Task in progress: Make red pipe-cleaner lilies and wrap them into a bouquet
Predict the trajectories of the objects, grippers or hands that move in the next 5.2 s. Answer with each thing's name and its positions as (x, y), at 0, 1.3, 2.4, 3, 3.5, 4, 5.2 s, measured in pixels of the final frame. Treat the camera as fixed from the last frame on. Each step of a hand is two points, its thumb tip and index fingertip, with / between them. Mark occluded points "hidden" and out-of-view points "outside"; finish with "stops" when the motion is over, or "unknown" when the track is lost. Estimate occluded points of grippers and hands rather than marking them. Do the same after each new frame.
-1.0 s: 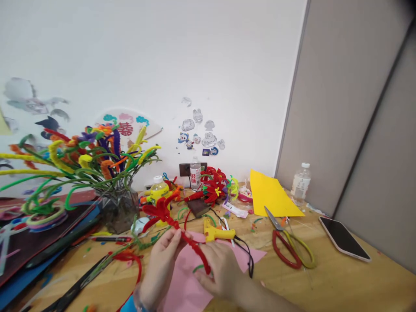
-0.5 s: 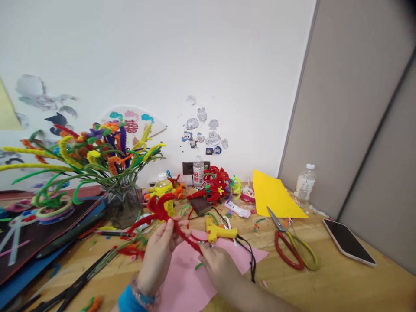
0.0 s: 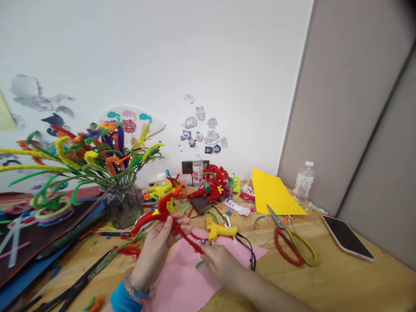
red pipe-cleaner lily: (164, 209) (225, 201) (259, 184) (249, 182) (254, 180) (253, 183) (269, 177)
bouquet of pipe-cleaner lilies: (217, 184) (217, 184) (217, 167) (205, 168) (201, 169) (187, 140) (205, 164)
left hand: (176, 217)/(181, 217) (221, 217)/(223, 203) (213, 183)/(212, 184) (225, 193)/(218, 184) (221, 189)/(215, 190) (200, 168)/(193, 174) (220, 186)/(224, 189)
right hand: (203, 256)/(196, 258) (221, 213)/(219, 212) (253, 191)/(251, 193) (244, 193)/(241, 191) (244, 194)/(245, 190) (246, 196)/(246, 192) (262, 194)/(258, 188)

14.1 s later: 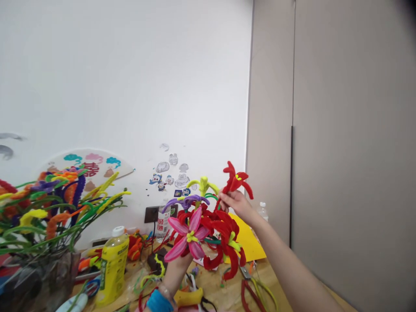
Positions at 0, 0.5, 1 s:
red pipe-cleaner lily: (235, 181) (217, 204) (213, 195)
right hand: (220, 194)/(222, 203) (210, 217)/(213, 221) (212, 209)/(212, 214)

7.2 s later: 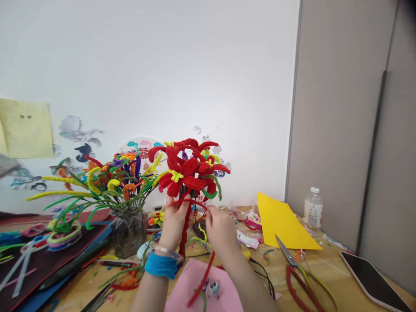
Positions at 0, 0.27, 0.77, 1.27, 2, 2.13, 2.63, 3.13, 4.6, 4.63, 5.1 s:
bouquet of pipe-cleaner lilies: (187, 171) (194, 174) (207, 177) (219, 180) (228, 181) (232, 183) (228, 179) (217, 178) (211, 176) (212, 177) (211, 180)
red pipe cleaner: (211, 260) (199, 205) (206, 208) (204, 247) (212, 240) (213, 237) (215, 239) (209, 246) (229, 246) (228, 246) (233, 253)
right hand: (210, 213)/(205, 215) (208, 218)/(203, 209) (212, 208)/(205, 207) (211, 201)/(208, 212) (214, 203)/(215, 207) stops

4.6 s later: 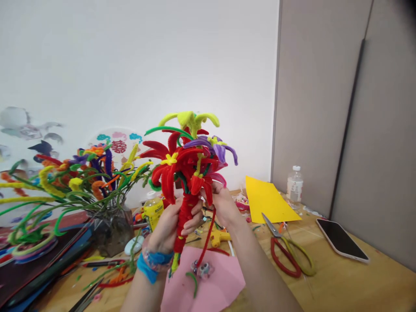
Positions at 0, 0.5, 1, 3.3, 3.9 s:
bouquet of pipe-cleaner lilies: (188, 165) (189, 169) (189, 170) (210, 156) (198, 151)
red pipe cleaner: (209, 232) (214, 238) (200, 238) hidden hidden
left hand: (194, 200)/(194, 215) (193, 202)/(197, 220) (192, 188)/(198, 194) (195, 192)/(197, 189) (196, 195)/(199, 211)
right hand: (199, 193)/(202, 192) (196, 194)/(197, 201) (199, 185)/(196, 191) (200, 186)/(200, 180) (202, 195)/(205, 189)

